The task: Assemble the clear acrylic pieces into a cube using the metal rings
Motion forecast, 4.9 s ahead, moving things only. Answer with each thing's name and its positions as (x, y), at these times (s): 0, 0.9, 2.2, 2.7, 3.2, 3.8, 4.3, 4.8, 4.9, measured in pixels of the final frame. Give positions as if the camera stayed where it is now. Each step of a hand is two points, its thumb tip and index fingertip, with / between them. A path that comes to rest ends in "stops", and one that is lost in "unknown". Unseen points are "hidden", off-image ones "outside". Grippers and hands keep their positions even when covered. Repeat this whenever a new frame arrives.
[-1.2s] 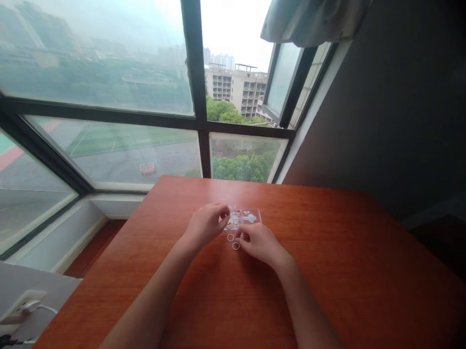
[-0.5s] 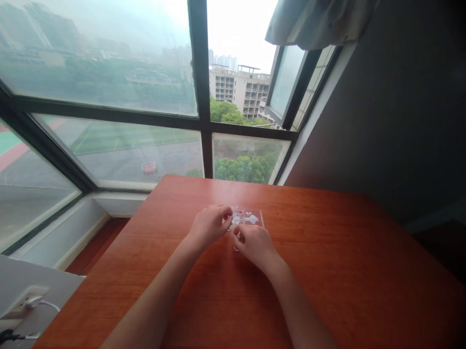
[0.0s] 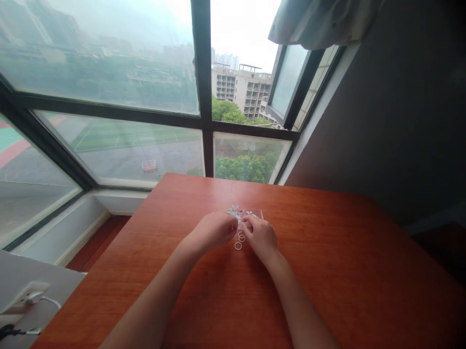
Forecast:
left hand: (233, 231)/(231, 236) (228, 229)/(229, 233) (232, 218)/(230, 223) (237, 242)/(237, 246) (237, 240)/(237, 245) (236, 219)/(236, 222) (235, 227)/(231, 205) stops
right hand: (244, 224)/(242, 224) (247, 233)/(244, 234) (245, 230)/(242, 230) (250, 222)/(248, 222) (251, 222)/(249, 222) (249, 229)/(242, 224) (262, 219)/(263, 215) (248, 217)/(244, 212) (245, 221)/(241, 215)

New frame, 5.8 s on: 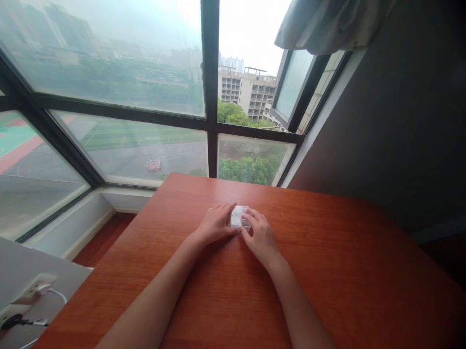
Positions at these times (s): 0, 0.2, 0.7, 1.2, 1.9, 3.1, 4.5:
clear plastic hinged box: (240, 217) (240, 217) (240, 217) (241, 217) (241, 217) (241, 218) (292, 210)
right hand: (244, 227)/(240, 217) (247, 223)/(242, 218) (250, 224)/(247, 212) (251, 223)/(247, 211) (252, 223)/(246, 212) (251, 221)/(247, 212) (287, 216)/(298, 210)

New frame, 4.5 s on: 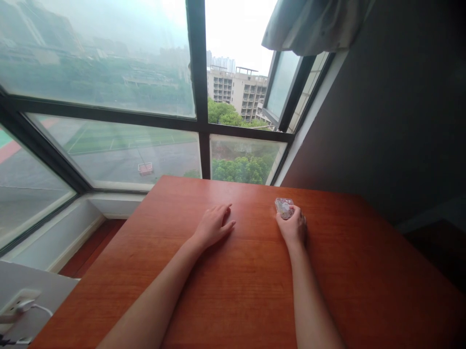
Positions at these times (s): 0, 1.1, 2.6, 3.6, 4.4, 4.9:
left hand: (234, 222)/(233, 206) (231, 222)/(234, 219) (235, 226)/(238, 226) stops
right hand: (281, 213)/(291, 207) (247, 211)/(245, 208) (240, 221)/(235, 219) stops

